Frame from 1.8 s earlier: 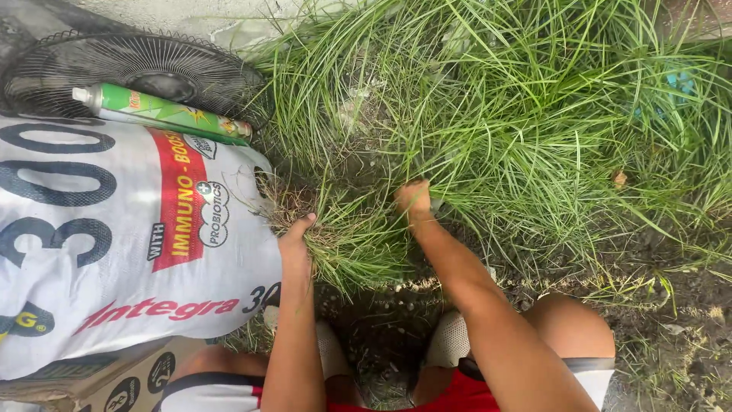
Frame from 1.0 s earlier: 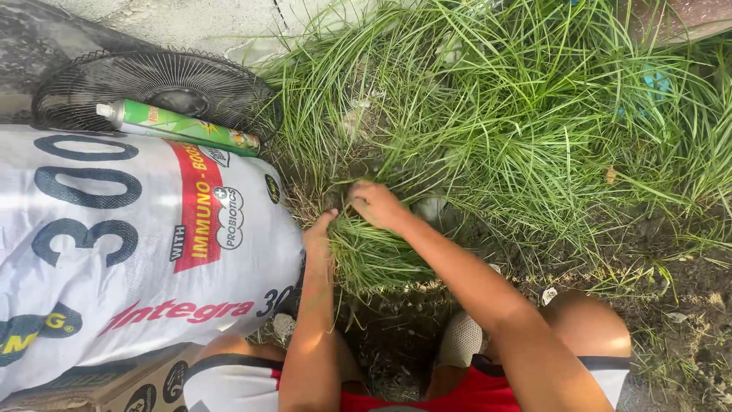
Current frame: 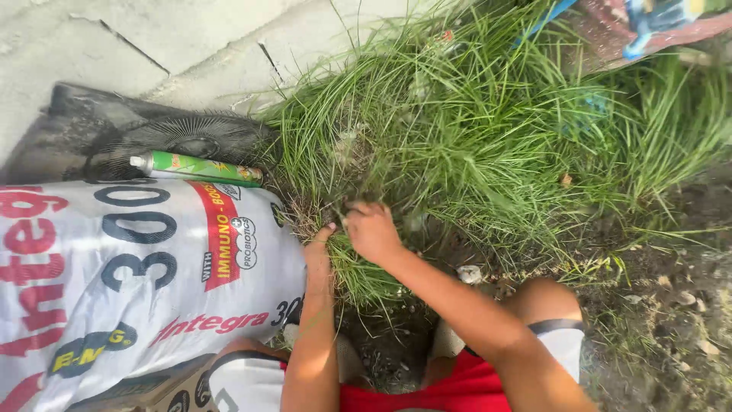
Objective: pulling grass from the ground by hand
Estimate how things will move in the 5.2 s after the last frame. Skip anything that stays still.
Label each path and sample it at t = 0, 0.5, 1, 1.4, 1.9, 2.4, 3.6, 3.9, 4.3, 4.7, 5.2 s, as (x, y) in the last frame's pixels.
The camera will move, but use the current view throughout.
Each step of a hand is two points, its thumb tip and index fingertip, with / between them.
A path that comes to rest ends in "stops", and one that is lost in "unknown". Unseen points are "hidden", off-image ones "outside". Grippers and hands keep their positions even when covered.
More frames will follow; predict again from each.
bunch of grass with roots: (349, 250) outside hidden hidden hidden hidden hidden hidden hidden hidden hidden
left hand: (333, 229)/(335, 232) (233, 397)/(259, 359) unknown
right hand: (352, 226)/(352, 225) outside unknown

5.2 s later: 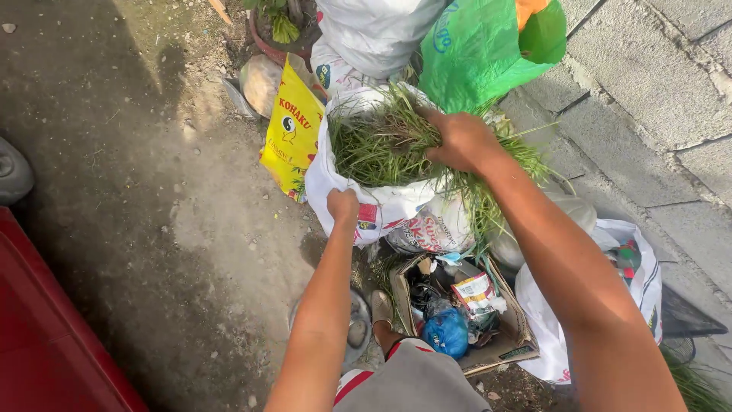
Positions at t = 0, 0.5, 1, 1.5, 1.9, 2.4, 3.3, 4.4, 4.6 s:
bunch of grass with roots: (440, 143) (398, 148) (452, 98) (452, 98) (452, 98) hidden hidden hidden hidden
white feed sack of grass: (375, 166) (382, 161) (384, 164) (376, 126) stops
left hand: (349, 191)/(345, 194) (343, 215)/(344, 215) (360, 206)/(348, 197) (460, 269)/(455, 260) (590, 411)/(586, 397) outside outside outside outside
right hand: (430, 157)/(420, 109) (351, 200)/(353, 196) (410, 179)/(420, 180) (500, 303)/(507, 309) outside outside outside outside outside

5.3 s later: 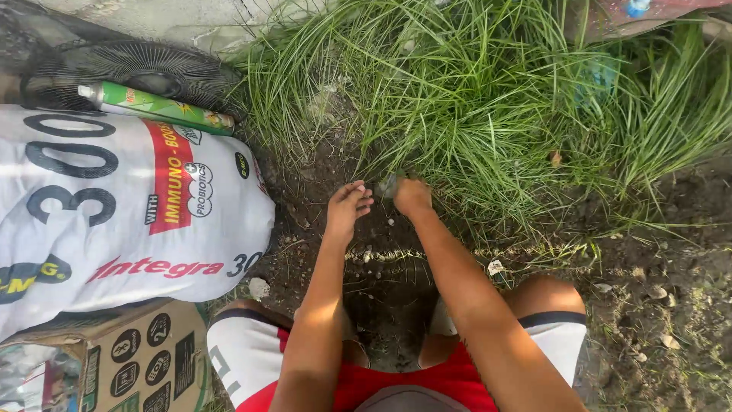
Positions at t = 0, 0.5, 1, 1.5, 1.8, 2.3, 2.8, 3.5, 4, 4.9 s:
bunch of long green grass: hidden hidden (338, 212) (326, 218) (337, 215) (344, 209) (356, 210) (359, 216) (371, 202) (358, 211)
left hand: (361, 188)/(363, 183) (363, 192)/(364, 189) (315, 187)/(327, 188) (303, 192)/(317, 192) (321, 188)/(336, 191) (340, 187)/(349, 188) (354, 185)/(362, 187) (356, 191)/(364, 193) (362, 185)/(374, 186) (343, 189)/(352, 189)
right hand: (392, 191)/(399, 182) (398, 180)/(399, 181) (361, 187)/(360, 179) (376, 158)/(370, 145) (394, 159)/(393, 141) (409, 136)/(409, 119) (409, 163)/(404, 155) (421, 163)/(426, 158) (374, 212)/(378, 201) (414, 197)/(416, 200)

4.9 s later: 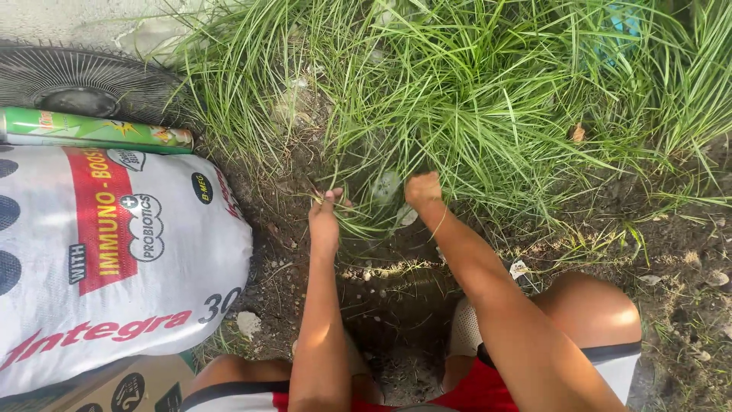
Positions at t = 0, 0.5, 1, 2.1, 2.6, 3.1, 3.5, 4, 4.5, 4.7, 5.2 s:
bunch of long green grass: (349, 217) (373, 220) (313, 233) (390, 247) (393, 233) (421, 239) (419, 242) (403, 232) (404, 231) (416, 235) (422, 240)
left hand: (326, 192)/(338, 191) (345, 190)/(360, 187) (270, 204)/(271, 207) (379, 193)/(379, 197) (374, 186)/(370, 192) (419, 189)/(410, 191) (425, 193)/(405, 189) (387, 180)/(388, 183) (395, 178)/(390, 184) (411, 185)/(404, 190) (422, 190)/(407, 187)
right hand: (414, 190)/(417, 194) (389, 178)/(389, 174) (358, 201)/(360, 187) (407, 197)/(409, 194) (438, 200)/(429, 179) (467, 208)/(468, 192) (465, 220)/(467, 217) (400, 216)/(402, 201) (451, 219)/(455, 184) (479, 203)/(481, 184) (468, 221)/(470, 223)

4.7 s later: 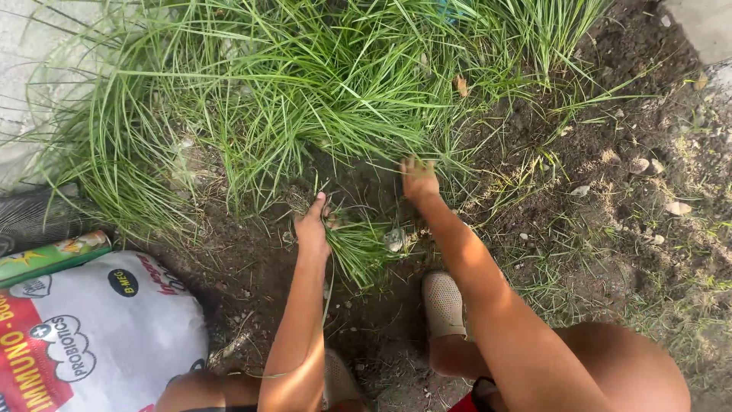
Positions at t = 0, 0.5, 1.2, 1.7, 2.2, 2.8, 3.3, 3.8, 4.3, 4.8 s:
bunch of long green grass: (349, 240) (360, 241) (358, 244) (355, 248) (361, 246) (365, 231) (364, 235) (364, 239) (339, 230) (343, 231)
left hand: (322, 195)/(320, 203) (336, 195)/(326, 197) (332, 197)/(334, 205) (337, 205)/(326, 202) (339, 202)/(318, 210) (332, 188)/(329, 196) (337, 192)/(333, 196) (337, 189)/(323, 197) (301, 193)/(292, 195) (305, 191)/(300, 192)
right hand: (408, 179)/(403, 161) (405, 201)/(408, 201) (378, 197)/(390, 181) (407, 193)/(417, 188) (369, 216)/(373, 203) (399, 158)/(399, 145) (411, 169)/(416, 171) (353, 211)/(356, 205) (371, 159)/(364, 149) (380, 147)/(382, 136)

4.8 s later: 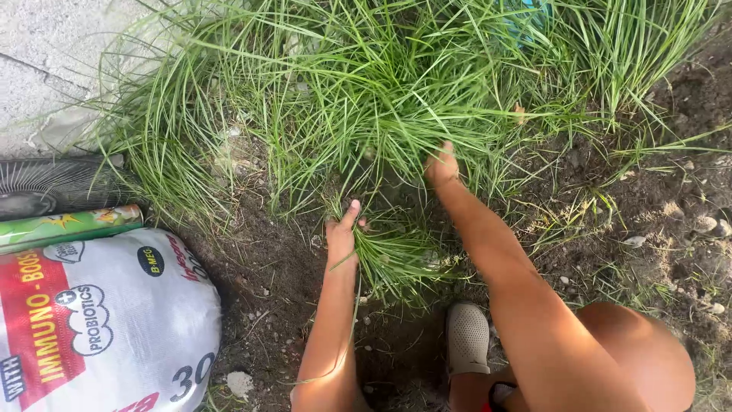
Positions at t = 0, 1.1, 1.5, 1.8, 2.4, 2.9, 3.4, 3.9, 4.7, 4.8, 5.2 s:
bunch of long green grass: (387, 250) (380, 238) (376, 244) (374, 249) (361, 238) (366, 253) (371, 250) (374, 250) (353, 256) (357, 257) (353, 250)
left hand: (356, 204)/(348, 203) (348, 207)/(331, 205) (349, 214)/(332, 208) (344, 218)/(318, 223) (293, 226)/(308, 218) (334, 224)/(325, 226) (344, 219)/(334, 214) (346, 216)/(331, 222) (309, 228)/(315, 232) (317, 224)/(323, 227) (315, 215)/(315, 215)
right hand: (428, 167)/(431, 156) (374, 196)/(375, 184) (388, 168)/(378, 155) (399, 179)/(401, 182) (308, 252)/(309, 238) (383, 172)/(380, 157) (407, 166)/(412, 169) (392, 191)/(398, 187) (374, 158)/(365, 145) (381, 150)/(374, 139) (376, 146)/(379, 148)

